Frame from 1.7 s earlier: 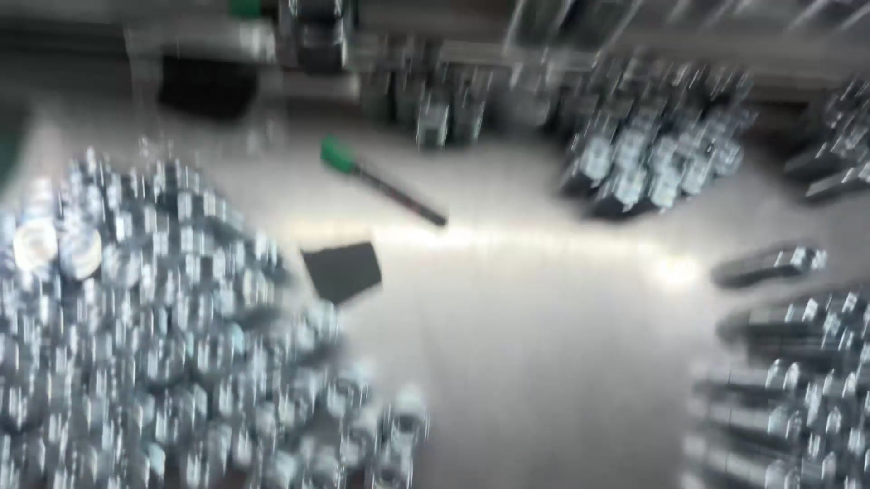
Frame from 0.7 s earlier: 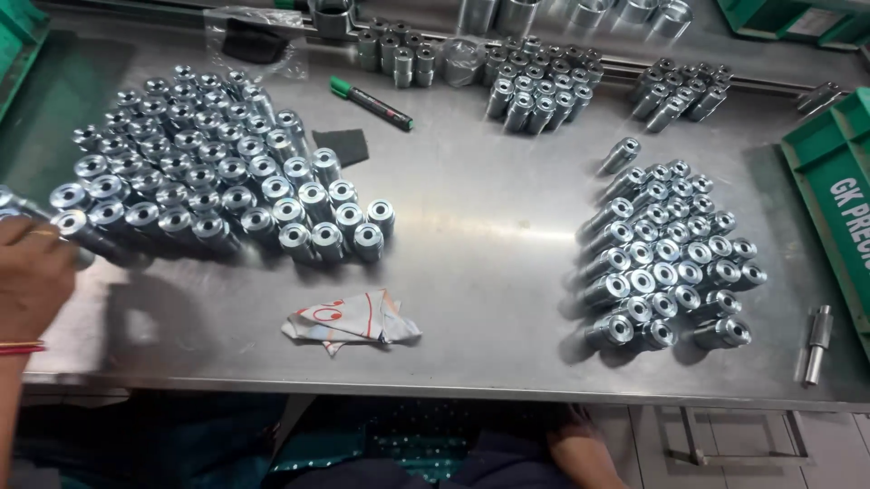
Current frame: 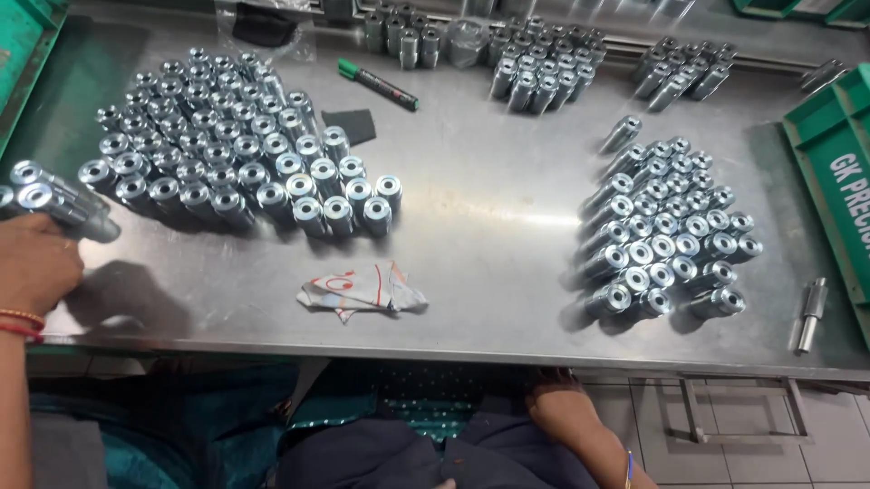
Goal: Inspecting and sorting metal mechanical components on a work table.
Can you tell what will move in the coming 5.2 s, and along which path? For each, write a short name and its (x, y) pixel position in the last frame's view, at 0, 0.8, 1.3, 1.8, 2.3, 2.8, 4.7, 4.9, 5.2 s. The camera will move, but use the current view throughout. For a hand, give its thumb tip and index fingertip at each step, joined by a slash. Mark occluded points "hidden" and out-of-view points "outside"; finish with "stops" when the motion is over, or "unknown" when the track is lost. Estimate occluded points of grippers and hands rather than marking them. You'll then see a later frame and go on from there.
left hand: (100, 244)/(115, 236) (227, 245)/(233, 236) unknown
right hand: (530, 400)/(536, 389) (514, 386)/(514, 371) (510, 377)/(510, 366) (504, 372)/(502, 355) (507, 375)/(507, 359) (501, 365)/(508, 345) (506, 361)/(514, 336) (508, 375)/(512, 351) (513, 364)/(512, 350)

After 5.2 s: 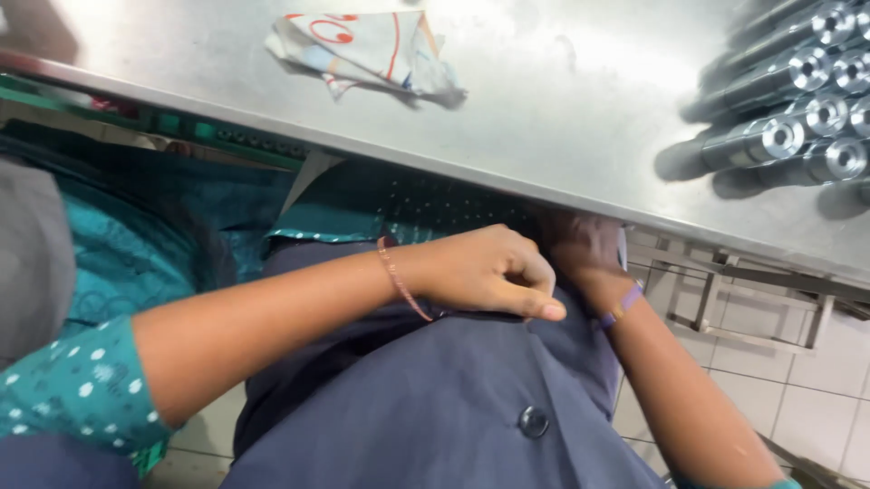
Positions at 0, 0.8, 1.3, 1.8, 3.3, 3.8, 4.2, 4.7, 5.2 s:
steel cylindrical bushing: (754, 143) (754, 143) (697, 144) (633, 91) (646, 95) (770, 57) stops
left hand: (556, 321)/(523, 318) (579, 13)/(587, 17) (616, 68)/(633, 0) outside outside outside outside outside outside
right hand: (539, 213)/(542, 200) outside (838, 172)/(829, 151) (747, 66)/(765, 95) (603, 97)/outside outside outside outside outside

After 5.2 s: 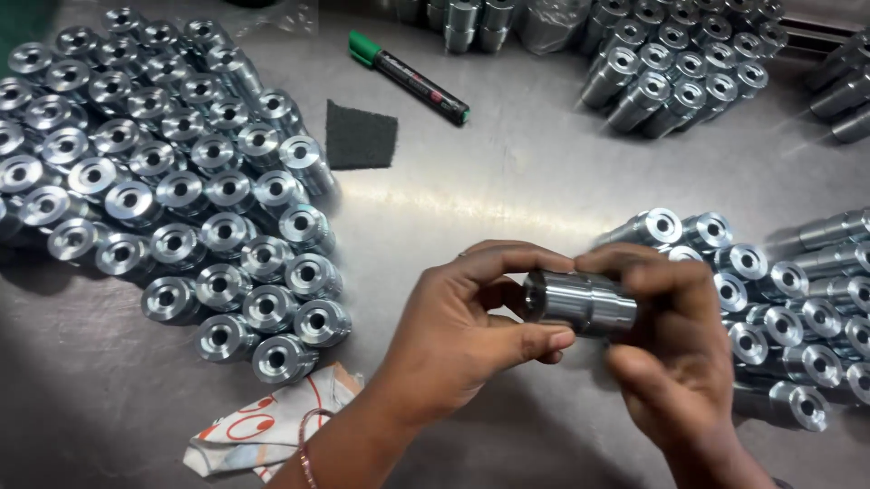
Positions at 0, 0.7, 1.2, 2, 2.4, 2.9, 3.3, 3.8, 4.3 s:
steel cylindrical bushing: (578, 302) (528, 313) (447, 240) stops
steel cylindrical bushing: (617, 276) (623, 282) (553, 329) (585, 294) (553, 328) hidden hidden hidden (452, 288)
steel cylindrical bushing: (644, 231) (644, 231) (644, 231) (644, 231) (619, 215) (618, 270) (577, 297) (579, 282) (550, 320)
left hand: (570, 342)/(571, 273) (536, 346)/(537, 294) (592, 359)/(589, 290) (569, 333)/(574, 264) (557, 352)/(563, 304) (504, 267)/(509, 249) (564, 282)/(575, 267) (566, 324)/(569, 248) (559, 334)/(565, 294)
right hand: (602, 335)/(608, 297) (578, 301)/(615, 252) (590, 274)/(549, 304) (591, 335)/(610, 270) (603, 233)/(637, 181) (656, 236)/(603, 242) (607, 255)/(558, 303) (583, 308)/(604, 246) (626, 234)/(660, 204)

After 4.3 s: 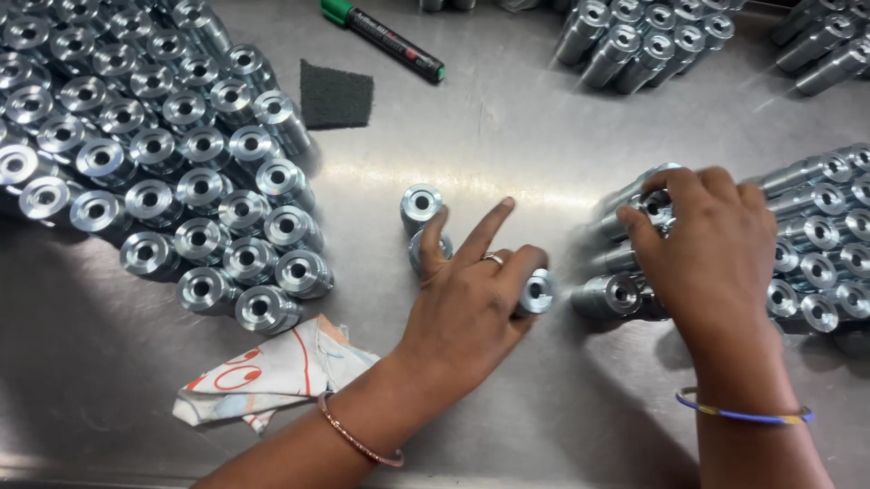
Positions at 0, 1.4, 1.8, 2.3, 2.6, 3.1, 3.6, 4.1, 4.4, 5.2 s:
steel cylindrical bushing: (421, 208) (421, 208) (421, 208) (421, 208) (421, 208) (421, 208) (421, 208) (401, 175) (370, 143) (370, 143)
steel cylindrical bushing: (428, 251) (428, 251) (428, 251) (428, 251) (428, 251) (428, 251) (428, 251) (389, 239) (359, 236) (359, 236)
steel cylindrical bushing: (533, 292) hidden (451, 208) (451, 208) (451, 208) (451, 208) (451, 208) (452, 178) (444, 183) (444, 183)
steel cylindrical bushing: (636, 217) (564, 255) (537, 271) hidden hidden hidden (470, 245) (414, 205) (378, 183) (378, 183)
steel cylindrical bushing: (606, 296) hidden hidden (547, 289) (518, 289) (554, 251) (547, 300) (458, 242) (409, 210) (409, 210)
steel cylindrical bushing: hidden hidden hidden (641, 253) (641, 253) (641, 253) (641, 253) (554, 254) (526, 273) (549, 258)
left hand: (544, 307)/(548, 267) (553, 298)/(553, 231) (540, 303)/(556, 232) (458, 261)/(479, 240) (558, 298)/(545, 254) (549, 288)/(547, 225) (547, 321)/(560, 266) (479, 249)/(495, 208) (547, 281)/(537, 229) (537, 294)/(541, 230)
right hand: (610, 206)/(643, 175) (587, 284)/(593, 232) (564, 294)/(590, 222) (536, 309)/(533, 268) (542, 240)/(517, 285) (570, 286)/(587, 233) (573, 276)/(594, 219) (540, 274)/(545, 231) (563, 230)/(535, 280) (550, 300)/(568, 237)

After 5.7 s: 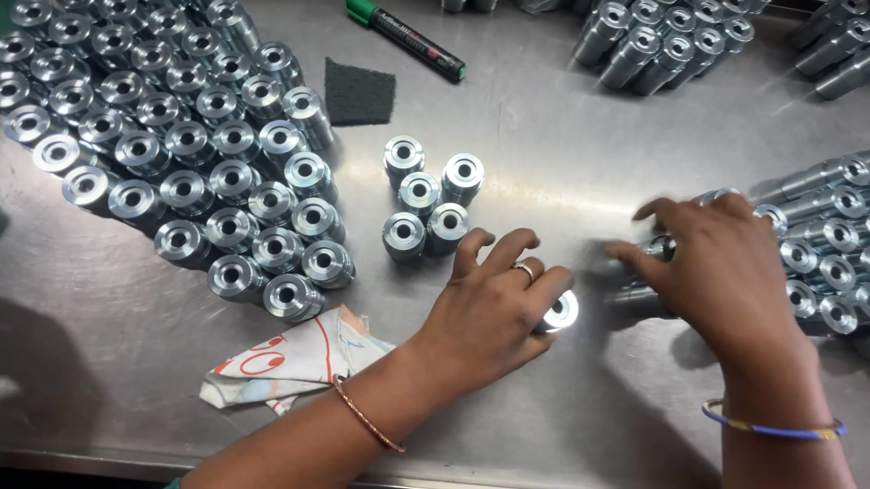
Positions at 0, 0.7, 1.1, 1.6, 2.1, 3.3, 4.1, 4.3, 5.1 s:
steel cylindrical bushing: (555, 308) (421, 247) stops
steel cylindrical bushing: (652, 250) (548, 279) (573, 265) (572, 252) (530, 286) (481, 211) stops
steel cylindrical bushing: hidden (699, 240) (699, 240) (699, 240) (658, 242) (572, 253) (564, 281) (545, 277) hidden
steel cylindrical bushing: hidden hidden hidden hidden hidden (662, 281) (662, 281) (642, 273) (544, 290)
left hand: (552, 335)/(569, 274) (564, 298)/(556, 242) (576, 310)/(586, 243) (557, 290)/(564, 226) (528, 311)/(540, 269) (564, 302)/(573, 238) (553, 304)/(576, 245) (565, 319)/(547, 250) (551, 277)/(551, 276)
right hand: (614, 255)/(652, 221) (572, 236)/(535, 272) (619, 227)/(565, 246) (594, 286)/(590, 209) (647, 224)/(686, 185) (594, 258)/(588, 230) (577, 316)/(599, 226) (602, 287)/(634, 246) (562, 242)/(527, 314)

